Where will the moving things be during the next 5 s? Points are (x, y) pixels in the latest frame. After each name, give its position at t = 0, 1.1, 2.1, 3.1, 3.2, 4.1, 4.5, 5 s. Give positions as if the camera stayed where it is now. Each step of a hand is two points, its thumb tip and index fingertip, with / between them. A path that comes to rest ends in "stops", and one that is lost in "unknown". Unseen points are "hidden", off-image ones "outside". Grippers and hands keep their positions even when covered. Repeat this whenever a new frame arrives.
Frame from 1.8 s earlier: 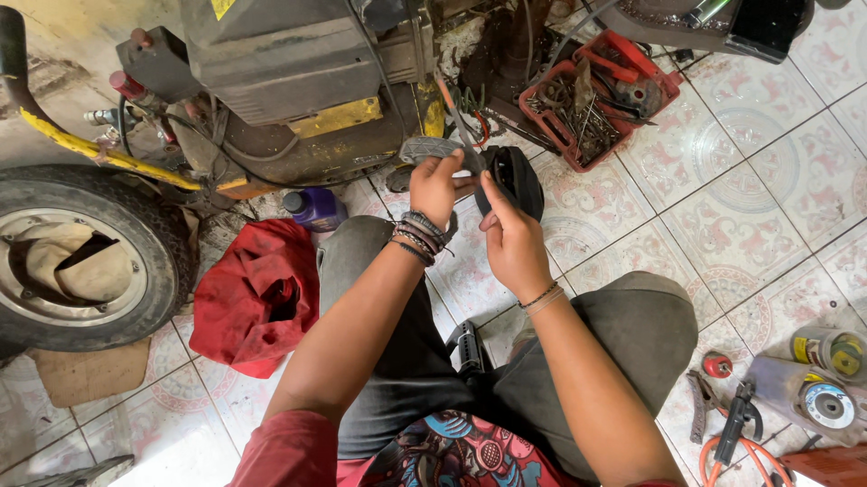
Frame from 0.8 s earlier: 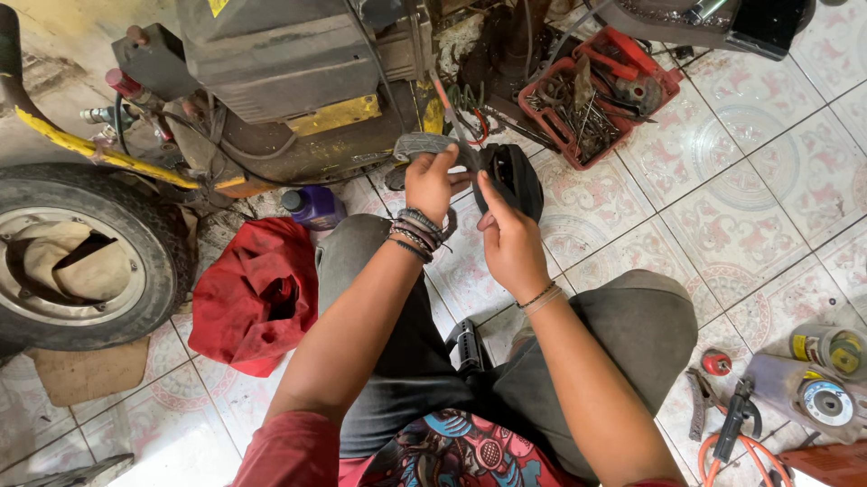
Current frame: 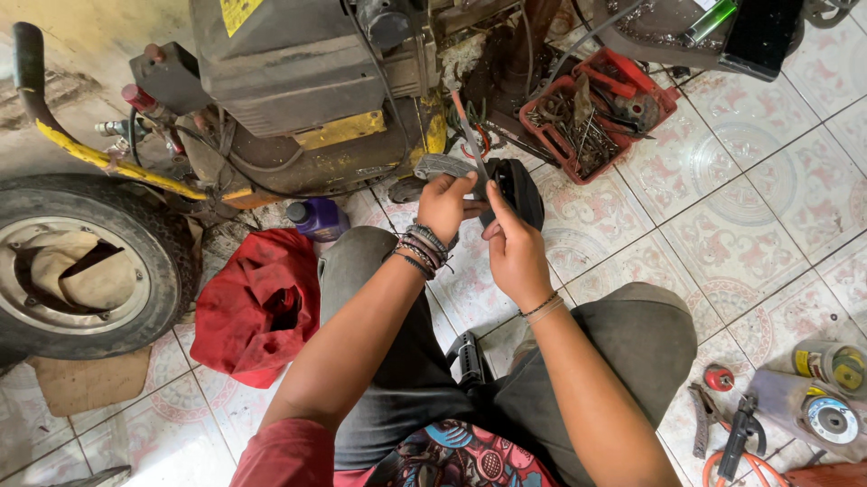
left hand: (473, 175)/(474, 185) (470, 169)/(471, 183) (467, 167)/(469, 179) (474, 172)/(474, 184) (481, 177)/(479, 189) (458, 160)/(463, 174) (457, 159)/(462, 174) (472, 170)/(474, 184)

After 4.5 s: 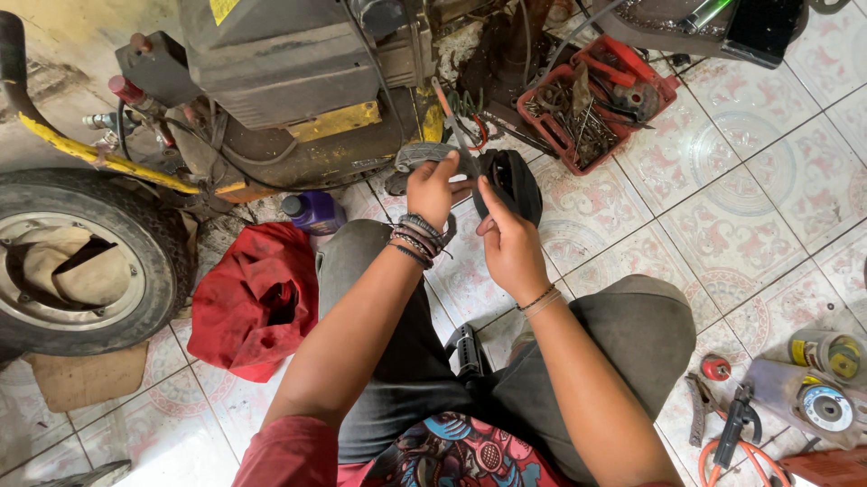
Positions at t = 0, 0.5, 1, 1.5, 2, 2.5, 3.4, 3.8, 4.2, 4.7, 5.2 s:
curved grey brake shoe: (435, 153) (445, 156) (446, 157) (443, 157) (437, 155) (435, 154) (422, 146) (445, 156) (442, 159) (443, 166) (448, 168)
left hand: (454, 152)/(459, 166) (469, 162)/(471, 176) (471, 163)/(471, 175) (470, 164)/(469, 177) (460, 158)/(462, 174) (456, 156)/(459, 172) (439, 144)/(444, 158) (469, 160)/(469, 173) (467, 161)/(466, 174) (470, 166)/(466, 181) (480, 172)/(474, 185)

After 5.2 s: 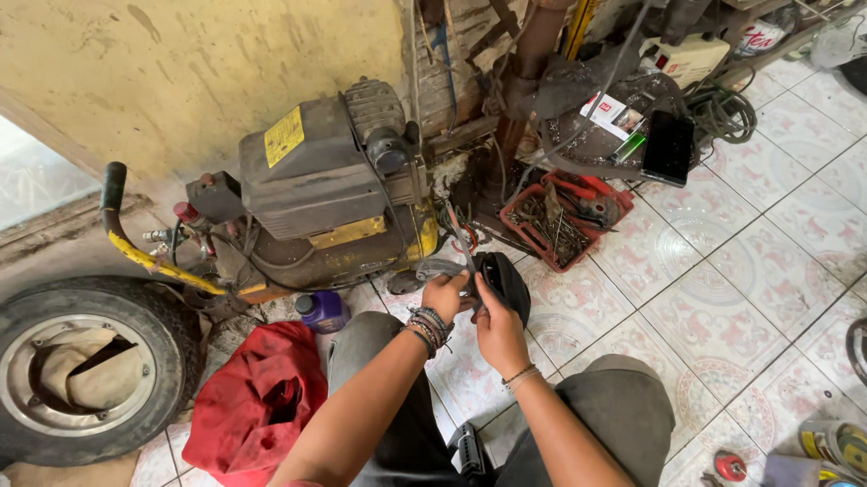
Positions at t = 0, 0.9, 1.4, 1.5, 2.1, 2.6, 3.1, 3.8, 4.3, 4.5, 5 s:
curved grey brake shoe: (444, 268) (440, 260) (429, 257) (438, 260) (442, 261) (438, 259) (440, 261) (442, 261) (445, 263) (427, 256) (431, 256)
left hand: (471, 271)/(467, 281) (459, 260)/(458, 271) (444, 254)/(448, 267) (456, 260)/(458, 273) (464, 266)/(463, 280) (458, 262)/(460, 274) (461, 265)/(461, 277) (462, 264)/(462, 275) (465, 268)/(464, 280) (442, 253)/(447, 264) (446, 256)/(451, 267)

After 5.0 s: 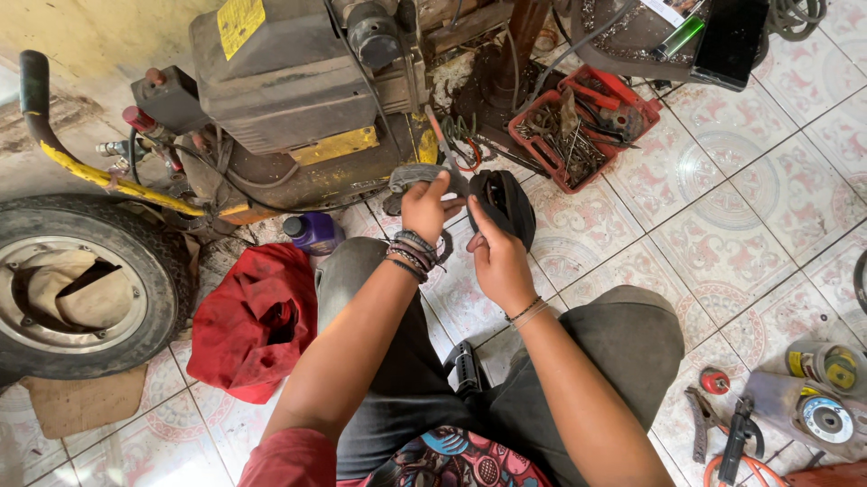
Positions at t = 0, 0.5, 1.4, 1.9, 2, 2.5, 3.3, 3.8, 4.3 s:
curved grey brake shoe: (427, 173) (430, 176) (434, 175) (441, 173) (441, 172) (422, 168) (433, 177) (435, 180) (441, 186)
hacksaw blade with orange end: (448, 156) (453, 159) (458, 154) (466, 140) (467, 140) (438, 158) (452, 154) (455, 153) (462, 161)
left hand: (445, 173)/(450, 187) (449, 176)/(451, 192) (447, 174)/(453, 190) (456, 180)/(461, 189) (452, 179)/(457, 187) (427, 166)/(436, 176) (452, 176)/(455, 194) (451, 177)/(457, 194) (461, 186)/(461, 200)
right hand: (484, 243)/(469, 201) (483, 244)/(471, 201) (485, 237)/(475, 194) (493, 231)/(484, 190) (491, 231)/(483, 189) (479, 244)/(463, 202) (483, 244)/(472, 199) stops

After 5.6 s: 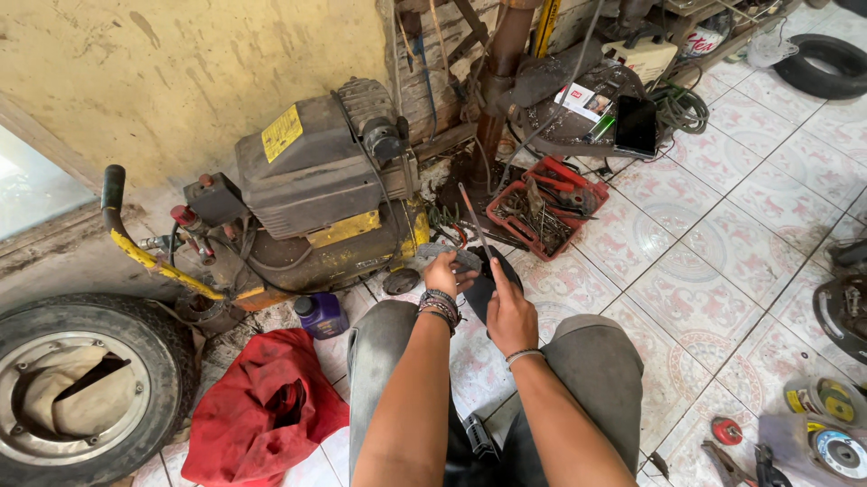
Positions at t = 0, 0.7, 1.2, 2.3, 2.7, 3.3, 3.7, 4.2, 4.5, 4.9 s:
curved grey brake shoe: (447, 253) (443, 248) (434, 248) (469, 233) (474, 177) (474, 175) (468, 167) (465, 162) (468, 175) (475, 178)
hacksaw blade with orange end: (478, 226) (458, 238) (458, 255) (497, 233) (496, 165) (495, 157) (492, 161) (488, 156) stops
left hand: (452, 252)/(460, 257) (443, 247)/(455, 252) (435, 248)/(448, 255) (474, 232)/(478, 242) (482, 177)/(488, 195) (479, 177)/(490, 194) (474, 167)/(489, 183) (471, 160)/(485, 179) (475, 178)/(482, 195) (484, 181)/(478, 204)
right hand: (499, 295)/(493, 259) (499, 312)/(477, 274) (504, 326)/(477, 289) (541, 320)/(519, 278) (544, 257)/(518, 211) (535, 242)/(517, 198) (533, 239)/(513, 201) (529, 230)/(510, 191) (524, 230)/(508, 190) (520, 229)/(510, 186)

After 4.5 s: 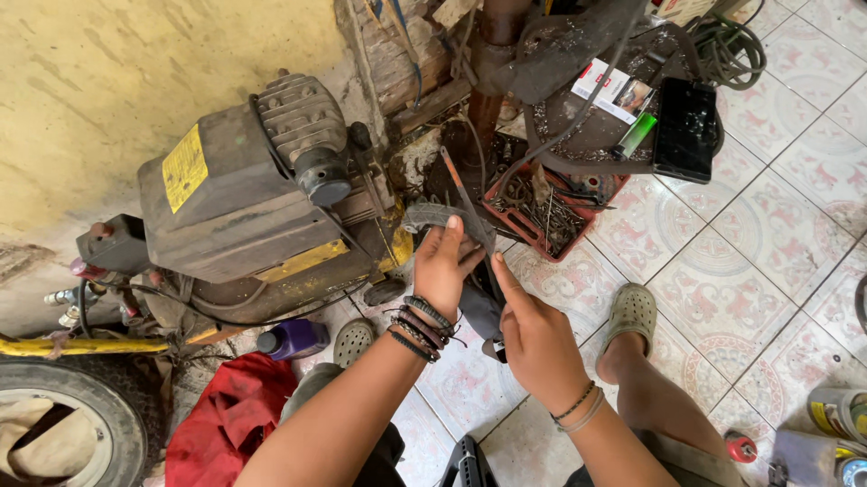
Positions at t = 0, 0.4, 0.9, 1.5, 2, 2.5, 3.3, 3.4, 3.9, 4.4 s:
curved grey brake shoe: (447, 216) (454, 227) (458, 234) (460, 237) (455, 236) (461, 241) (458, 230) (441, 222) (463, 241) (467, 245)
hacksaw blade with orange end: (467, 203) (473, 196) (473, 202) (479, 203) (474, 208) (478, 206) (477, 205) (467, 212) (482, 201) (487, 199)
left hand: (456, 221)/(466, 242) (467, 232)/(458, 262) (471, 238)/(462, 267) (476, 245)/(462, 275) (469, 243)/(456, 273) (475, 247)/(462, 278) (470, 235)/(471, 262) (452, 226)/(449, 256) (479, 253)/(488, 259) (487, 253)/(471, 284)

